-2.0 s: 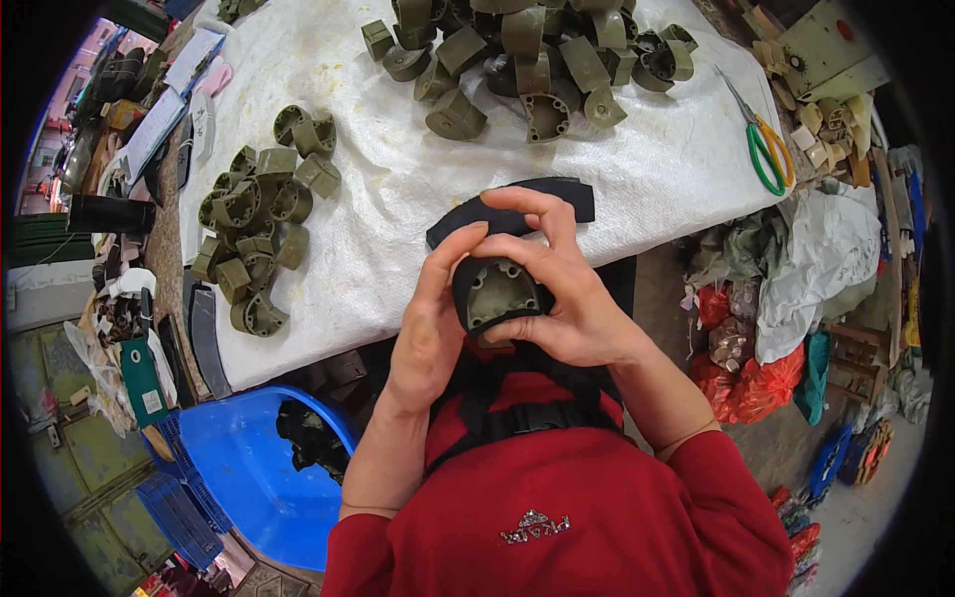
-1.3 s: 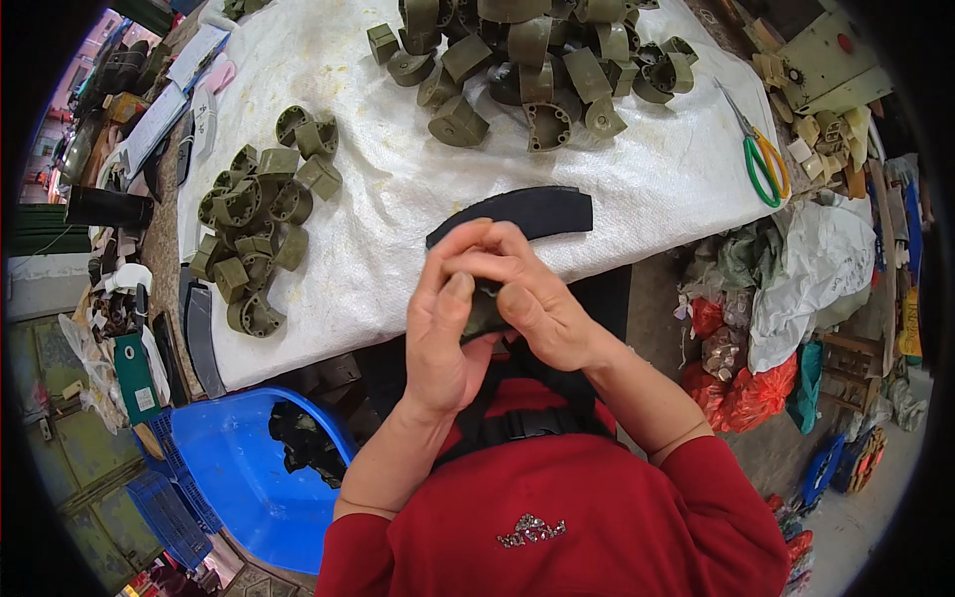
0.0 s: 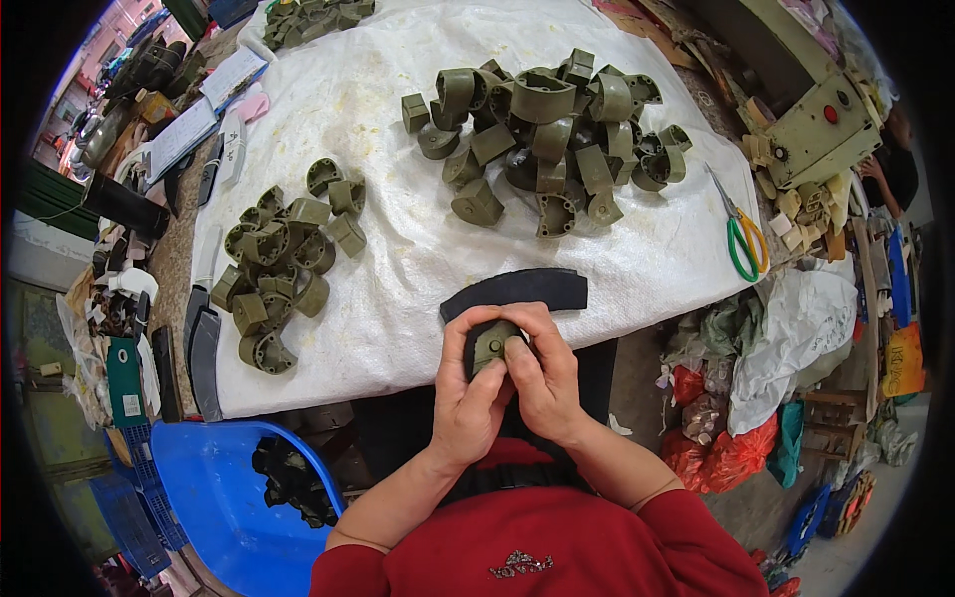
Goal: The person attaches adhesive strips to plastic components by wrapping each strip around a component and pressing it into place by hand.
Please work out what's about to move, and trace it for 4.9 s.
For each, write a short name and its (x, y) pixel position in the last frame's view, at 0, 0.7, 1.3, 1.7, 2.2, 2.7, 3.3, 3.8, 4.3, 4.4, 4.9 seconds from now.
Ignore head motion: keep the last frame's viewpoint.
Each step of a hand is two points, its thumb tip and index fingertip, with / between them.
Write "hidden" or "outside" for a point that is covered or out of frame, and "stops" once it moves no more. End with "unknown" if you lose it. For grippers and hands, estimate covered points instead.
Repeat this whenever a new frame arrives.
olive plastic heel block wrapped in black strip: (494, 348) (504, 381) (479, 361) (274, 446) hidden hidden hidden hidden hidden hidden hidden
olive plastic heel block: (477, 203) (477, 203) (477, 203) (477, 203) (477, 203) (477, 203) (477, 203) (477, 203) (477, 203) (483, 201) (459, 288)
curved black adhesive strip: (515, 288) (515, 288) (515, 288) (515, 288) (491, 298) (487, 300) (493, 294) (507, 274) (701, 279) (680, 287) (583, 322)
left hand: (495, 363)/(490, 309) (508, 383)/(509, 328) (477, 354)/(478, 333) (261, 443)/(257, 428) (282, 450)/(274, 438) (438, 362)/(452, 338) (481, 320)/(467, 312) (500, 338)/(505, 311) (472, 242)/(480, 201) (464, 219)/(476, 179) (460, 301)/(449, 259)
right hand: (506, 352)/(501, 314) (520, 336)/(487, 338) (491, 368)/(466, 330) (519, 315)/(516, 296) (510, 314)/(500, 297) (497, 301)/(502, 297) (504, 296)/(504, 292) (525, 269)/(526, 266) (733, 252)/(715, 242) (707, 261)/(691, 252) (579, 330)/(584, 315)

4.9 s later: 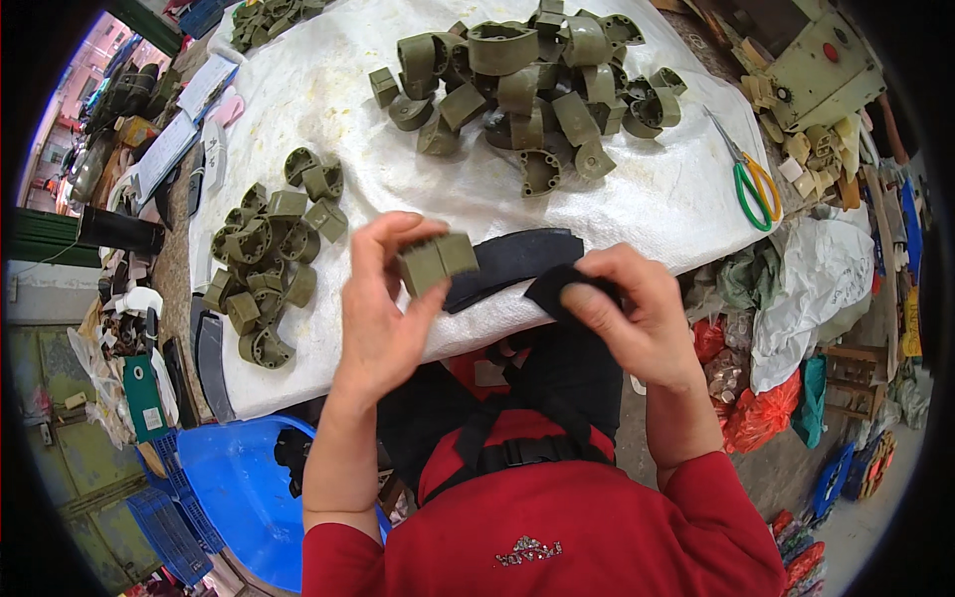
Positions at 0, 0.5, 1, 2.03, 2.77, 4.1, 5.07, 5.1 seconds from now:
olive plastic heel block: (437, 263) (451, 346) (458, 347) (456, 360) (468, 337) (470, 349) (478, 349) (478, 349)
curved black adhesive strip: (569, 290) (495, 347) (512, 343) (518, 311) (527, 301) (509, 329) (498, 323) (499, 323)
left hand: (439, 277)/(421, 234) (451, 367)/(454, 324) (468, 371)/(471, 320) (469, 401)/(449, 377) (489, 387)/(460, 349) (501, 379)/(466, 362) (511, 355)/(481, 297) (509, 354)/(483, 299)
right hand: (569, 299)/(573, 281) (478, 357)/(496, 339) (491, 348)/(506, 331) (505, 333)/(494, 314) (498, 325)/(485, 304) (503, 328)/(511, 316) (512, 359)/(521, 342) (512, 359)/(522, 342)

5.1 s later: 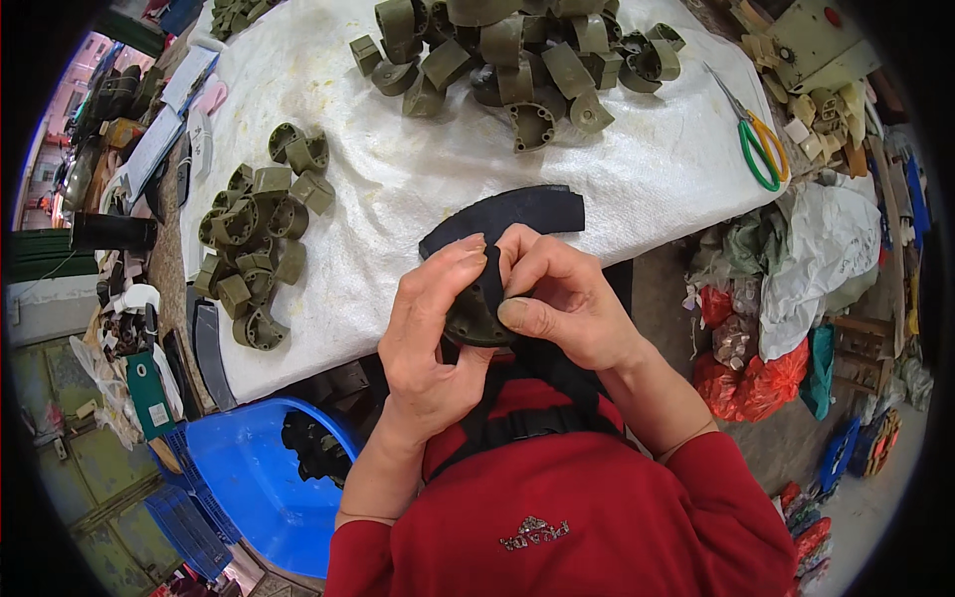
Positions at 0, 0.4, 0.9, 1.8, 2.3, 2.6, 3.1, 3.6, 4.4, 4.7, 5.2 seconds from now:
olive plastic heel block: (476, 315) (502, 333) (499, 321) (471, 315) (472, 327) (477, 331) (463, 300) (469, 263) (463, 293) (492, 319) (444, 304)
curved black adhesive strip: (492, 284) (509, 328) (526, 318) (441, 310) (468, 302) (459, 314) (455, 277) (493, 252) (440, 289) (470, 305) (427, 295)
left hand: (508, 319)/(476, 260) (532, 352)/(507, 292) (514, 384)/(500, 261) (471, 320)/(448, 242) (408, 311)/(476, 247) (413, 290)/(471, 230) (417, 290)/(445, 233) (445, 308)/(421, 234) (452, 298)/(445, 244) (501, 325)/(489, 256) (436, 293)/(447, 271)
right hand: (510, 324)/(521, 305) (519, 352)/(474, 270) (515, 331)/(467, 251) (471, 358)/(440, 285) (476, 329)/(452, 289) (473, 305)/(448, 298) (485, 303)/(456, 261) (475, 294)/(478, 221) (491, 296)/(468, 263) (488, 273)/(465, 281) (463, 310)/(433, 267)

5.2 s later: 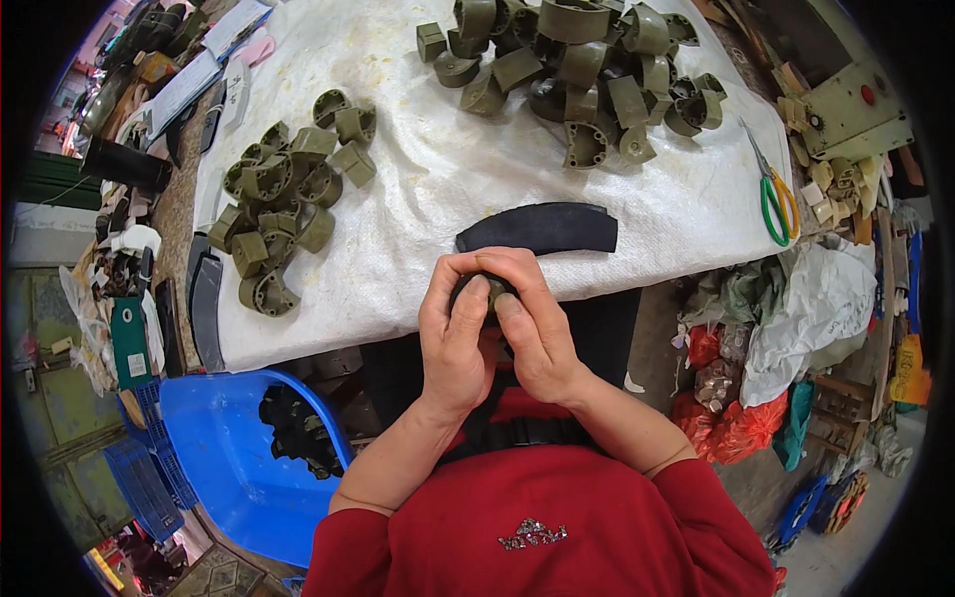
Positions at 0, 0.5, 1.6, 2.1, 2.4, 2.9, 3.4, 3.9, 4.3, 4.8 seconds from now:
olive plastic heel block: (482, 297) (275, 401) hidden hidden hidden hidden hidden hidden hidden hidden
olive plastic heel block: (430, 42) (430, 42) (430, 42) (430, 42) (430, 42) (430, 42) (430, 42) (430, 42) (427, 48) (387, 25)
curved black adhesive strip: (467, 285) (275, 397) hidden hidden hidden hidden hidden hidden hidden hidden
curved black adhesive strip: (537, 227) (537, 227) (510, 236) (509, 229) (515, 230) (528, 228) (572, 208) (724, 224) (723, 242) (702, 245)
left hand: (477, 284)/(488, 266) (267, 394)/(260, 385) (366, 307)/(361, 283) (509, 252)/(495, 237) (506, 253)/(498, 239) (507, 260)/(498, 246) (493, 279)/(499, 248) (438, 116)/(449, 84) (409, 56)/(436, 26) (398, 42)/(385, 13)
right hand: (502, 306)/(479, 258) (542, 247)/(539, 233) (525, 234)/(528, 227) (529, 227)/(533, 220) (537, 222)/(538, 217) (543, 214)/(549, 210) (601, 187)/(603, 190) (731, 206)/(735, 186) (729, 238)/(730, 219) (705, 235)/(702, 223)

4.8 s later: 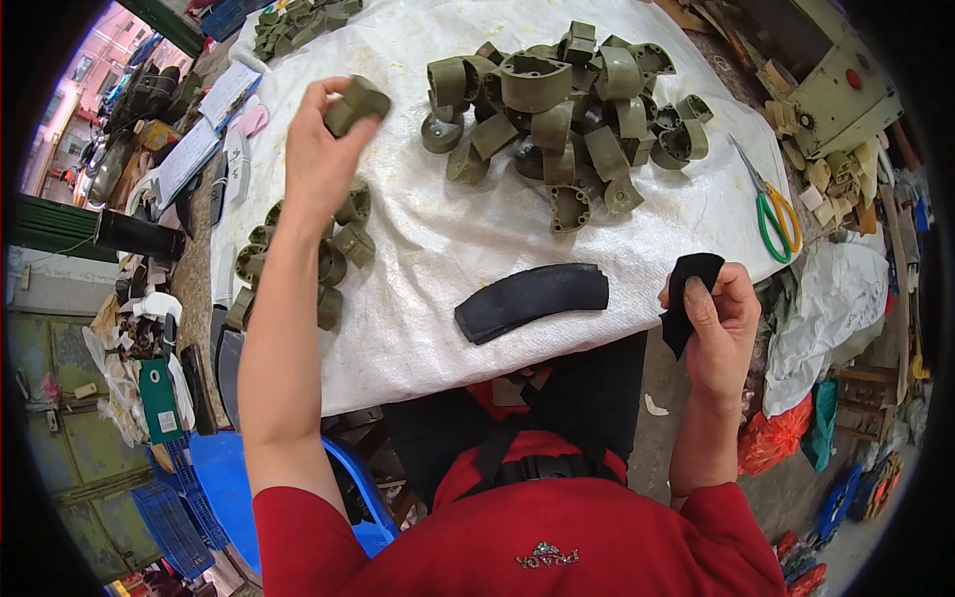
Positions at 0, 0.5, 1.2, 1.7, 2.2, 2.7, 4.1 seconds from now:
olive plastic heel block: (357, 107) (466, 363) (479, 394) (481, 387) (471, 384) (479, 403) (498, 387)
curved black adhesive strip: (685, 298) (527, 375) (534, 381) (541, 384) (524, 375) (536, 356) (539, 361)
left hand: (370, 124)/(353, 94) (474, 367)/(471, 334) (488, 397)/(489, 370) (510, 395)/(487, 366) (497, 410)/(478, 383) (501, 435)/(481, 413) (529, 408)/(501, 395)
right hand: (689, 287)/(687, 273) (522, 380)/(533, 363) (511, 392)/(530, 379) (519, 375)/(539, 346) (503, 447)/(485, 364) (521, 377)/(506, 350) (534, 361)/(550, 356)

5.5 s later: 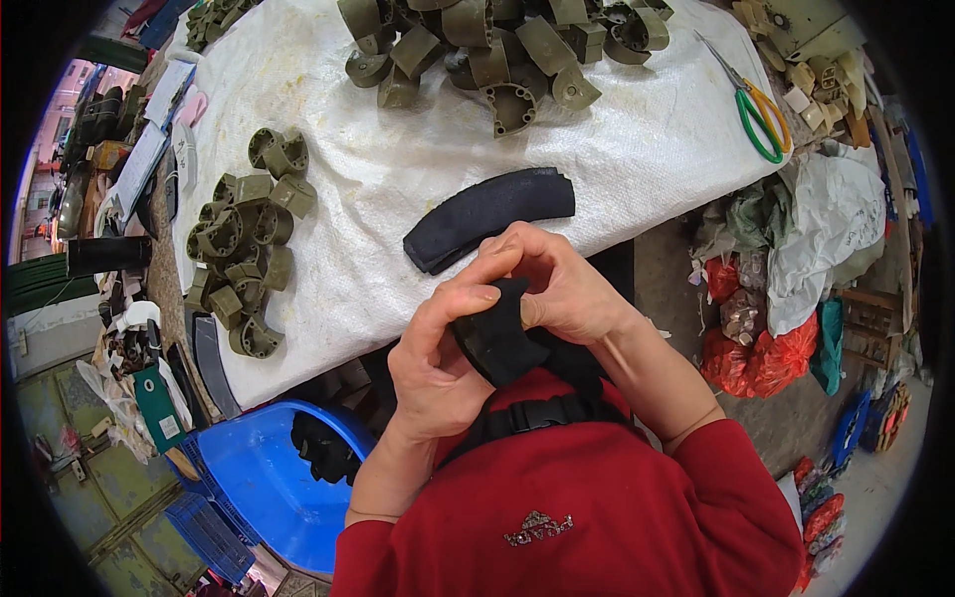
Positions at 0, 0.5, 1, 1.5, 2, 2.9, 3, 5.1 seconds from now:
olive plastic heel block: (492, 336) (476, 319) (476, 316) (485, 317) (466, 301) (470, 318) (469, 317) (463, 329)
curved black adhesive strip: (500, 328) (481, 299) (478, 298) (514, 314) (443, 306) (455, 296) (456, 295) (445, 324)
left hand: (526, 354)/(494, 295) (506, 346)/(495, 272) (515, 339)/(483, 264) (510, 371)/(485, 245) (506, 367)/(450, 236) (411, 295)/(465, 232) (415, 292)/(460, 231) (485, 328)/(477, 259)
right hand: (497, 321)/(468, 264) (502, 333)/(500, 327) (493, 313)/(502, 307) (501, 340)/(454, 254) (479, 285)/(445, 265) (466, 292)/(445, 282) (466, 293)/(441, 278) (461, 287)/(436, 293)

